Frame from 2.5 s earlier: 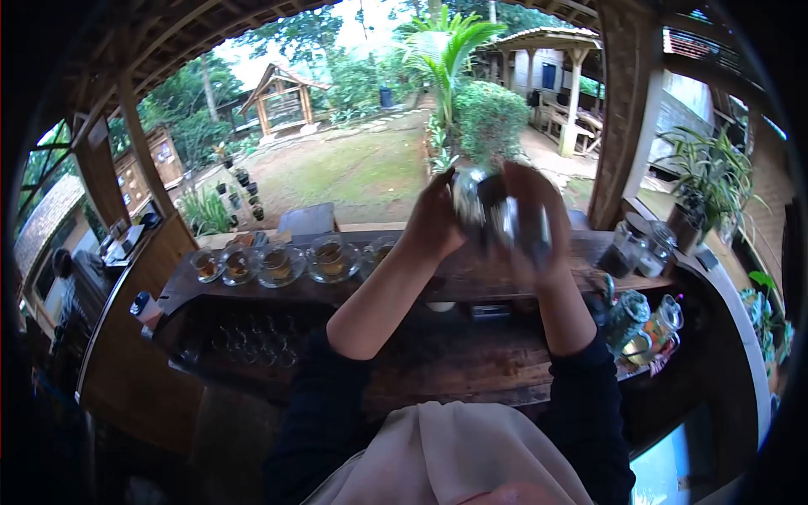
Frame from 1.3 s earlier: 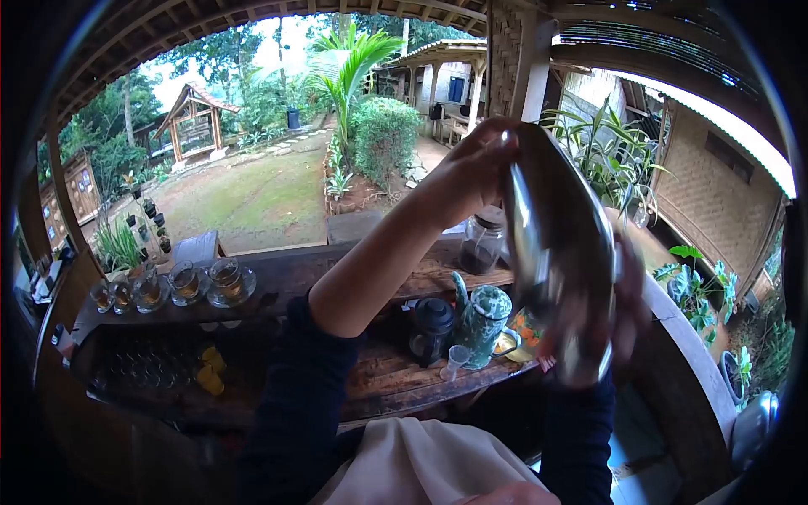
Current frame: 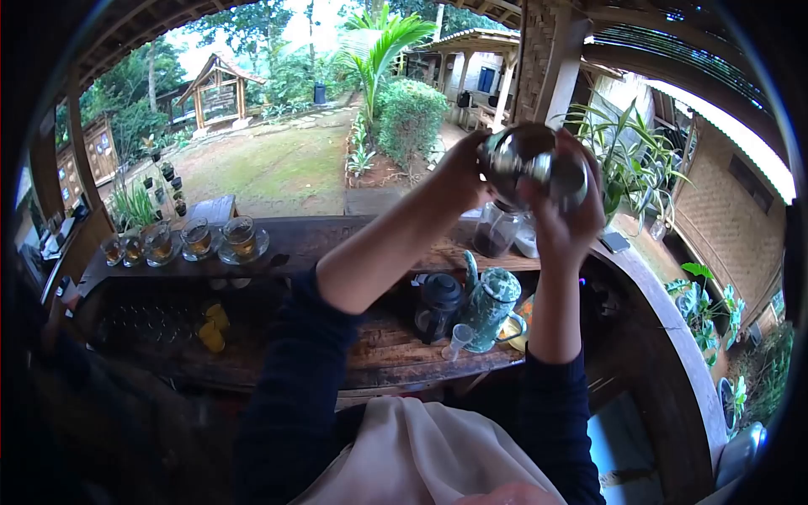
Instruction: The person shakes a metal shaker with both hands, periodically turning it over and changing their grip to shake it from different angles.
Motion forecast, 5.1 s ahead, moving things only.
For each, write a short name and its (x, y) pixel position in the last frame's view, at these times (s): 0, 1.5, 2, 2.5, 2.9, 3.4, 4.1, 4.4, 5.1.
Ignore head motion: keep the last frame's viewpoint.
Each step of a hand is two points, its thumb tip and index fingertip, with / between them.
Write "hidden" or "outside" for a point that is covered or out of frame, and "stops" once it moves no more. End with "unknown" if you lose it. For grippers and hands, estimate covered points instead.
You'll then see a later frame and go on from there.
stainless steel cocktail shaker: (530, 164) (167, 250) (141, 265) (155, 286) (167, 261) (168, 251) (143, 306) (159, 275) (153, 297)
left hand: (521, 161)/(525, 143) (171, 215)/(192, 202) (134, 237)/(152, 221) (157, 262)/(175, 242) (166, 258)/(183, 243) (164, 264)/(181, 250) (114, 277)/(131, 242) (159, 260)/(170, 243) (135, 239)/(148, 215)
right hand: (523, 176)/(562, 141) (155, 283)/(141, 266) (137, 306)/(126, 288) (137, 328)/(123, 310) (151, 276)/(146, 248) (153, 283)/(147, 250) (160, 362)/(147, 362) (150, 300)/(139, 276) (163, 344)/(148, 347)

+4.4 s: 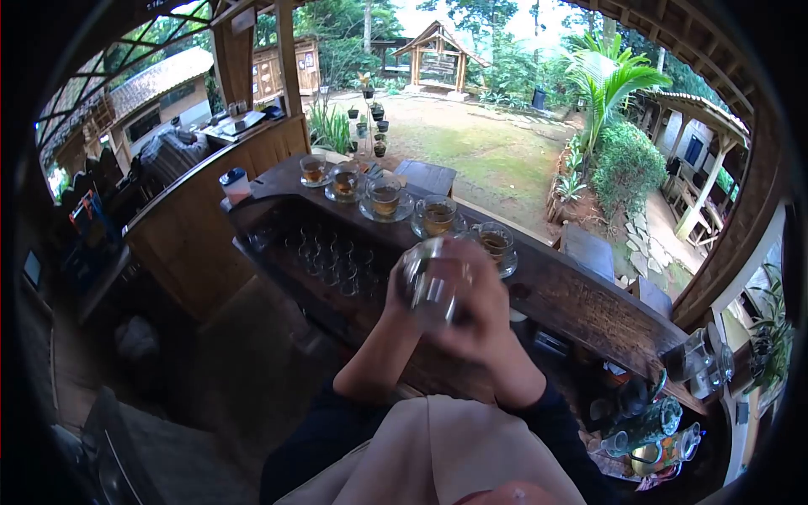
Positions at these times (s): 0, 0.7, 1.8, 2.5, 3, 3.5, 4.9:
stainless steel cocktail shaker: (432, 280) (461, 346) (728, 310) hidden hidden hidden (714, 463)
left hand: (416, 245)/(447, 238) (431, 232)/(464, 212) (690, 285)/(693, 287) unknown
right hand: (424, 323)/(430, 292) (455, 415)/(443, 422) (742, 342)/(760, 319) unknown

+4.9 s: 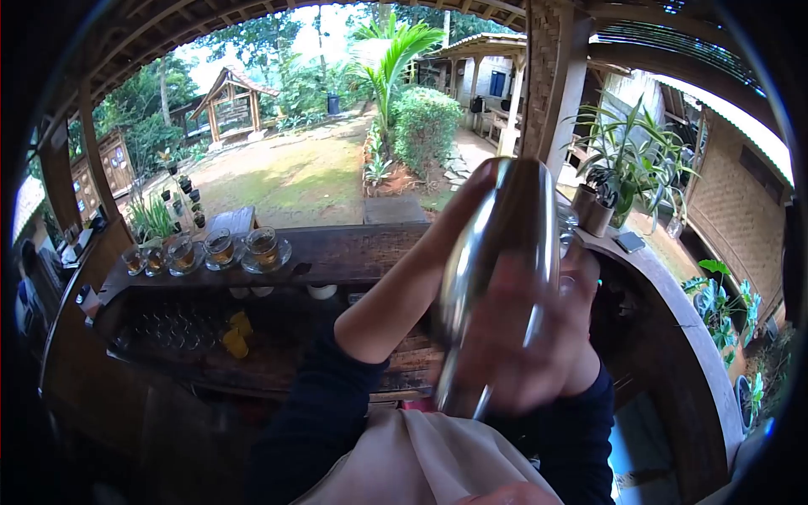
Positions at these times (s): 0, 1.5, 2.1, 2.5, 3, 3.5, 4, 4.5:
stainless steel cocktail shaker: (497, 278) (175, 292) (131, 302) (143, 290) (145, 292) (129, 308) (131, 306) (141, 291)
left hand: (492, 191)/(525, 176) (182, 254)/(204, 241) (119, 271)/(147, 246) (146, 260)/(159, 250) (151, 261)/(171, 254) (129, 288)/(141, 274) (127, 283)/(139, 270) (139, 273)/(154, 259)
right hand: (489, 318)/(489, 329) (156, 325)/(146, 318) (134, 342)/(121, 343) (131, 315)/(124, 301) (133, 329)/(122, 315) (123, 330)/(113, 322) (127, 334)/(114, 321) (132, 319)/(122, 297)

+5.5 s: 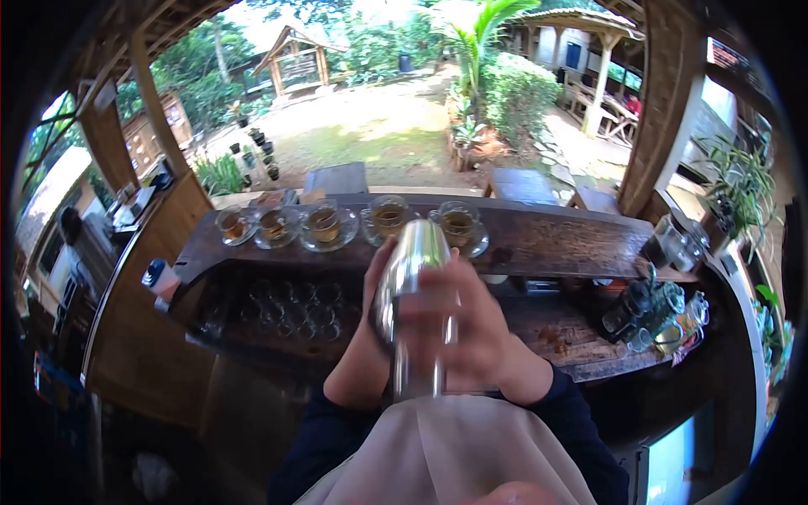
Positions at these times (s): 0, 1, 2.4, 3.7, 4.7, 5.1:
stainless steel cocktail shaker: (414, 300) (696, 272) (769, 294) (764, 278) (639, 252) (519, 275)
left hand: (395, 245)/(439, 244) (654, 199)/(673, 206) (755, 245)/(755, 248) (758, 248)/(753, 238) (606, 234)/(621, 232) (480, 241)/(507, 231)
right hand: (421, 368)/(406, 346) (711, 308)/(737, 283) unknown

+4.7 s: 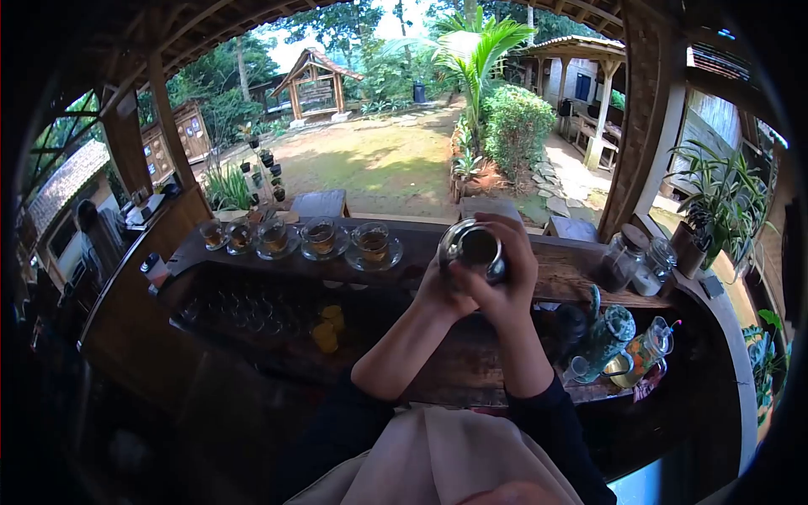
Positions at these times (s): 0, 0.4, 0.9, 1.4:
stainless steel cocktail shaker: (471, 254) (343, 272) (264, 262) (262, 266)
left hand: (455, 241)/(483, 240) (347, 249)/(371, 241) (272, 251)/(288, 247) (264, 271)/(281, 267)
right hand: (454, 292)/(475, 247) (321, 308)/(317, 274) (251, 286)/(250, 261) (239, 284)/(240, 259)

